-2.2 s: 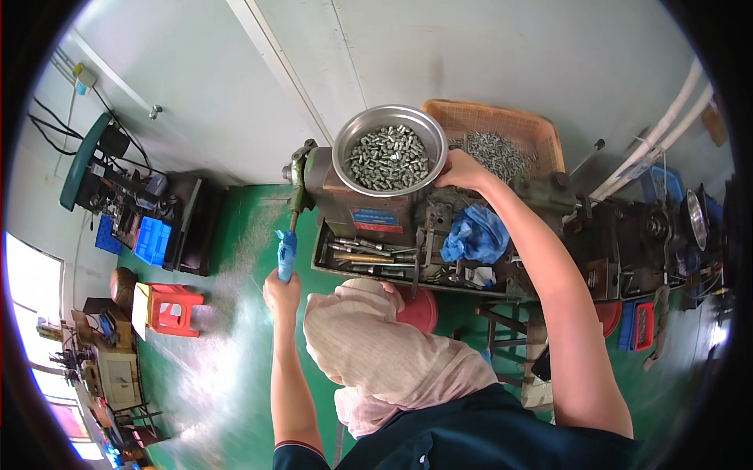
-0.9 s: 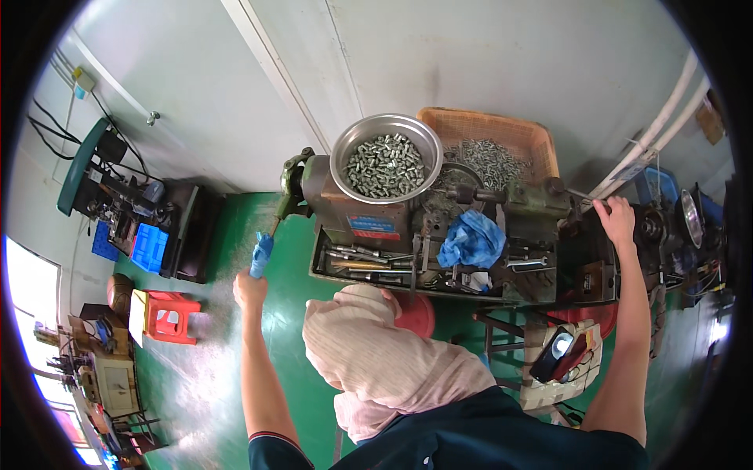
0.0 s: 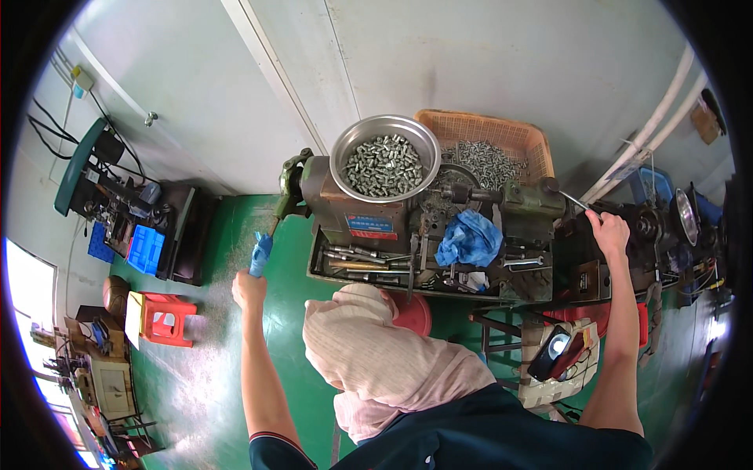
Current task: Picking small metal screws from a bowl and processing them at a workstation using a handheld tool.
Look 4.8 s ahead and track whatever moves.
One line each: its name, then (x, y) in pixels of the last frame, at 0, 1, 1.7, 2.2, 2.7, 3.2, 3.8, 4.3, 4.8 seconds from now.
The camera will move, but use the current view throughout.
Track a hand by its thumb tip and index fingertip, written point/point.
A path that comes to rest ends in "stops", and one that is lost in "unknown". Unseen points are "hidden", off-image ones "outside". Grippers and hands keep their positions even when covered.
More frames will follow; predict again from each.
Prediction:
lathe lever wrapped in blue cloth: (261, 249) (260, 251) (266, 252) (285, 254) (285, 255) (286, 254) (288, 252) (297, 246) (276, 238)
thin metal lever with black knob: (575, 201) (573, 200) (562, 143) (562, 143) (562, 143) (562, 143) (562, 143) hidden hidden
small metal screw: hidden hidden hidden hidden (391, 155) (427, 133) (442, 179) hidden hidden
left hand: (256, 276)/(255, 275) (255, 277)/(254, 276) (260, 281)/(259, 278) (287, 282)/(284, 283) (288, 282)/(285, 282) (290, 282)/(285, 282) (291, 279)/(288, 280) (301, 279)/(296, 274) (272, 268)/(269, 267)
right hand: (590, 210)/(604, 225) (589, 211)/(602, 220) (432, 185)/(433, 181) (450, 175)/(452, 170) (402, 162)/(399, 159) (435, 137)/(434, 131) (440, 189)/(440, 184) (446, 180)/(442, 160) (471, 146)/(476, 147)

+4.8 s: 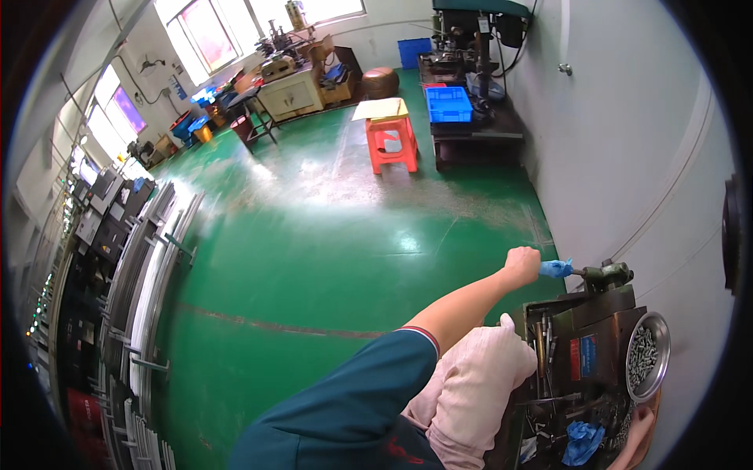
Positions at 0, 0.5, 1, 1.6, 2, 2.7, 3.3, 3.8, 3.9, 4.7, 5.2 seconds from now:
lathe lever wrapped in blue cloth: (558, 269) (558, 269) (544, 260) (545, 260) (544, 259) (542, 257) (548, 286) stops
small metal screw: hidden hidden hidden hidden hidden hidden hidden hidden (649, 349) (624, 399) hidden
left hand: (529, 271)/(529, 268) (528, 272)/(527, 268) (518, 263)/(521, 258) (520, 261)/(523, 256) (520, 262)/(523, 256) (517, 257)/(520, 254) (527, 296)/(526, 292) stops

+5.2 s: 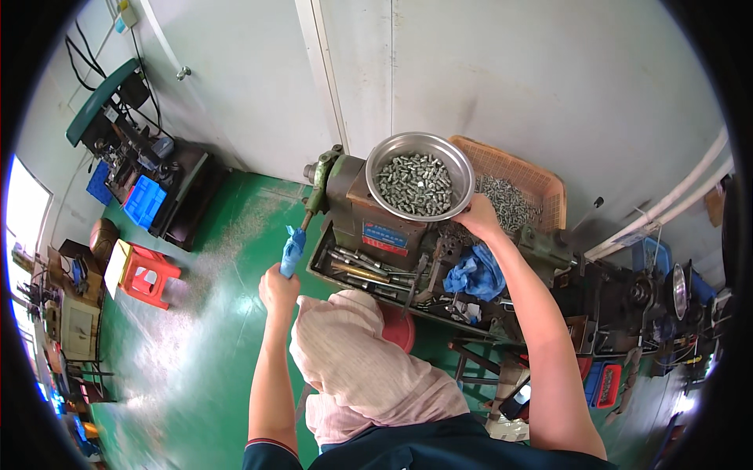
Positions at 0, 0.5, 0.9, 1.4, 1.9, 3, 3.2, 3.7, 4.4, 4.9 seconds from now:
lathe lever wrapped in blue cloth: (294, 246) (271, 233) (272, 233) (270, 234) (270, 235) (267, 235) (271, 236) (293, 246) (292, 240) (291, 238)
thin metal lever with black knob: (587, 214) (587, 214) (586, 239) (583, 258) (581, 258) (590, 225) stops
left hand: (290, 273)/(286, 271) (258, 262)/(257, 256) (259, 262)/(257, 257) (257, 261)/(257, 257) (257, 261)/(257, 256) (253, 262)/(254, 257) (258, 262)/(258, 259) (287, 273)/(286, 270) (288, 268)/(285, 263) (288, 267)/(284, 262)
right hand: (453, 217)/(451, 206) (512, 186)/(509, 186) (597, 234)/(604, 237) (595, 269)/(605, 286) (593, 270)/(603, 288) (465, 208)/(468, 203) (455, 215)/(458, 209) (464, 214)/(466, 210) (436, 163)/(435, 166) (436, 157)/(436, 158)

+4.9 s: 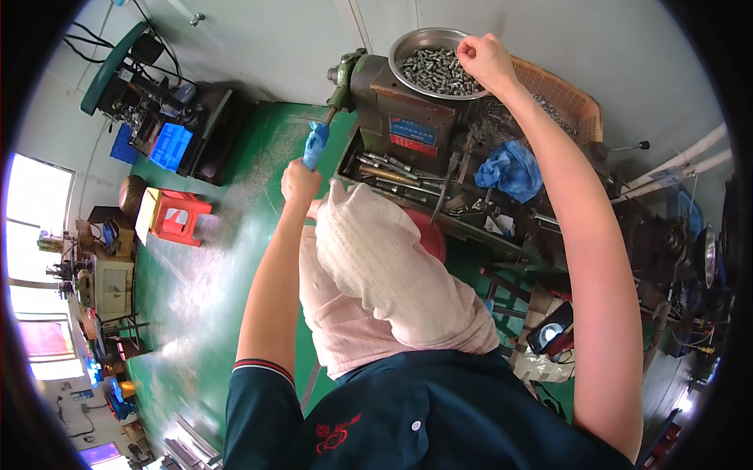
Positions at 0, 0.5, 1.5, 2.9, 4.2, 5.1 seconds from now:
small metal screw: (459, 54) (462, 52) (464, 53) (469, 52) (478, 53) (480, 49)
right hand: (463, 51)/(463, 53) (464, 49)/(466, 52) (465, 51)/(468, 51) (469, 49)/(472, 48) (477, 50)/(480, 48) (478, 46)/(483, 47)

